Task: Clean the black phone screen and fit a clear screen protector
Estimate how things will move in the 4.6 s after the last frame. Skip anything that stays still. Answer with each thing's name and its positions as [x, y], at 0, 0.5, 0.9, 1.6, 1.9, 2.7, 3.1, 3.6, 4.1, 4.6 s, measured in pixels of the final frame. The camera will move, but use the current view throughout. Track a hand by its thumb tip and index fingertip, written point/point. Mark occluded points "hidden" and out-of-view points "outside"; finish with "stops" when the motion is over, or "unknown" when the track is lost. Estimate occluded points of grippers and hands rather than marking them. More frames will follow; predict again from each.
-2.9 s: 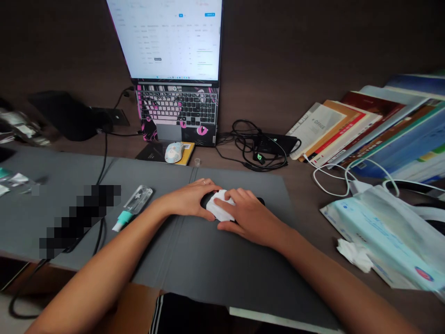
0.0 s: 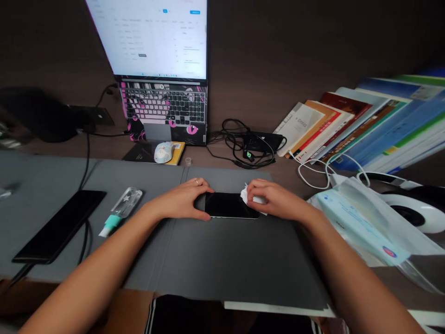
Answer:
white cleaning wipe: [250, 197] [228, 197] [196, 199] [237, 201] [212, 198] [267, 207] [253, 185] [244, 172] [242, 176] [242, 176]
black phone with silver edge: [232, 205] [227, 203] [218, 207] [228, 205] [228, 207] [230, 206] [232, 207] [232, 206] [225, 207] [221, 207]
left hand: [209, 218]/[215, 194] [208, 217]/[213, 192] [207, 213]/[209, 187] [210, 202]/[212, 189] [201, 175]/[206, 189] [212, 219]/[215, 195] [215, 217]/[217, 197] [216, 217]/[218, 196] [210, 222]/[212, 196] [207, 224]/[210, 196]
right hand: [247, 201]/[251, 206] [228, 193]/[233, 198] [199, 194]/[203, 200] [233, 193]/[242, 199] [211, 192]/[213, 196] [250, 204]/[253, 210] [240, 181]/[238, 185] [233, 188]/[231, 187] [223, 223]/[221, 199] [211, 229]/[211, 199]

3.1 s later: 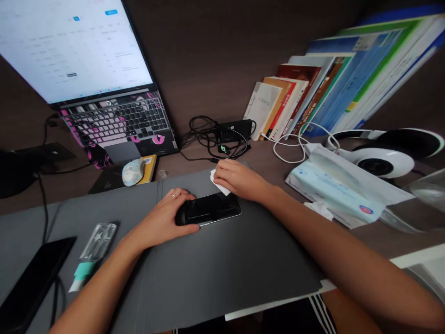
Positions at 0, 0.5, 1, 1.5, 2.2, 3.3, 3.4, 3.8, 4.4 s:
white cleaning wipe: [220, 183] [205, 173] [205, 177] stops
black phone with silver edge: [213, 209] [212, 208] [204, 212] [200, 213] [196, 199] [201, 204] [200, 204] [200, 203] [207, 215]
clear screen protector: hidden hidden hidden hidden hidden hidden hidden [196, 200] [188, 175]
left hand: [197, 224]/[196, 202] [197, 225]/[195, 202] [191, 233]/[190, 204] [189, 236]/[188, 205] [191, 217]/[185, 184] [197, 225]/[189, 181] [196, 225]/[189, 181] [191, 220]/[187, 179] [186, 236]/[199, 198]
right hand: [213, 179]/[214, 183] [207, 190]/[207, 188] [203, 230]/[199, 204] [192, 241]/[188, 208] [191, 214]/[183, 191] [198, 224]/[185, 188] [197, 224]/[187, 188] [197, 215]/[188, 184] [203, 174]/[218, 134]

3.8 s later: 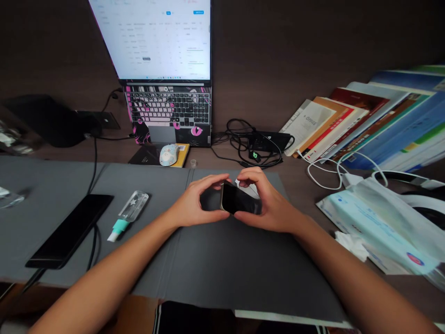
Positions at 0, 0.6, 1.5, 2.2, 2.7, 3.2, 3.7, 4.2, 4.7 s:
white cleaning wipe: [249, 188] [249, 188] [249, 188] [274, 187] [247, 210] [220, 213] [253, 240] [264, 224] [223, 210]
black phone with silver edge: [242, 201] [238, 215] [241, 223] [242, 223] [236, 222] [249, 224] [238, 223] stops
clear screen protector: [242, 198] [251, 173] [232, 182] [233, 188] stops
left hand: [228, 215]/[232, 176] [214, 228]/[231, 197] [214, 234]/[231, 208] [214, 234]/[231, 208] [216, 238]/[232, 205] [209, 197]/[218, 201] [208, 202]/[216, 204] [209, 207]/[217, 209] [208, 198]/[215, 201]
right hand: [235, 212]/[237, 181] [258, 176]/[281, 143] [249, 192]/[250, 160] [278, 186]/[272, 184] [247, 255]/[244, 210] [197, 278]/[208, 211] [246, 298]/[242, 235] [260, 269]/[253, 215] [225, 277]/[215, 210]

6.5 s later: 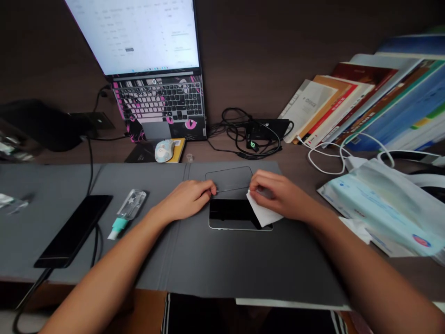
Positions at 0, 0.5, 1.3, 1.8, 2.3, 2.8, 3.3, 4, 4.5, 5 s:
white cleaning wipe: [264, 210] [271, 226] [276, 193] [265, 226] [274, 225] [277, 222] [256, 229] [246, 231] [239, 217] [277, 235]
black phone with silver edge: [240, 214] [237, 215] [239, 215] [238, 215] [238, 215] [238, 215] [230, 215] [225, 215] [225, 213] [238, 213]
right hand: [251, 192]/[254, 196] [249, 210]/[255, 214] [267, 175]/[272, 180] [250, 208]/[253, 212] [260, 208]/[262, 211] [259, 207]/[264, 210] [242, 219]/[241, 221] [235, 228]/[231, 231] [236, 231]/[238, 231] [262, 234]/[265, 230]

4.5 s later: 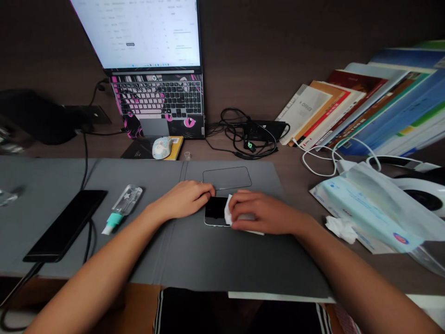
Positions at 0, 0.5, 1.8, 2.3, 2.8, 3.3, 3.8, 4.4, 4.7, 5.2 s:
white cleaning wipe: [235, 215] [270, 233] [271, 180] stops
black phone with silver edge: [221, 211] [234, 211] stops
clear screen protector: [227, 178] [227, 178] [226, 177] [228, 175] [237, 191] [232, 211] [230, 211] [230, 211] [229, 211] [234, 213]
left hand: [209, 194]/[213, 199] [208, 195]/[213, 198] [215, 190]/[215, 169] [219, 182]/[214, 167] [233, 213]/[226, 172] [209, 228]/[212, 189] [211, 226]/[217, 197] stops
right hand: [232, 228]/[234, 228] [257, 231]/[260, 228] [254, 175]/[251, 171] [241, 186]/[238, 161] [239, 212]/[237, 169] [238, 227]/[231, 197] [234, 225]/[228, 196] [233, 224]/[227, 196] [233, 225]/[227, 197] [261, 184]/[249, 186]

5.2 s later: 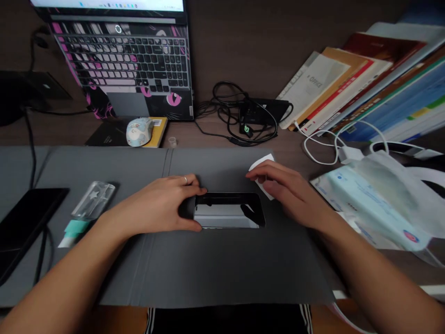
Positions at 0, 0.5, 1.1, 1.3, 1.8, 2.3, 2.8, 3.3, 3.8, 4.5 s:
right hand: [263, 179]/[248, 180] [258, 225]/[244, 194] [257, 226]/[244, 194] [257, 226]/[243, 195] [257, 224]/[243, 195] [255, 224]/[241, 194] [255, 225]/[242, 195] [246, 253]/[229, 214] [256, 247]/[247, 217] [260, 241]/[252, 220]

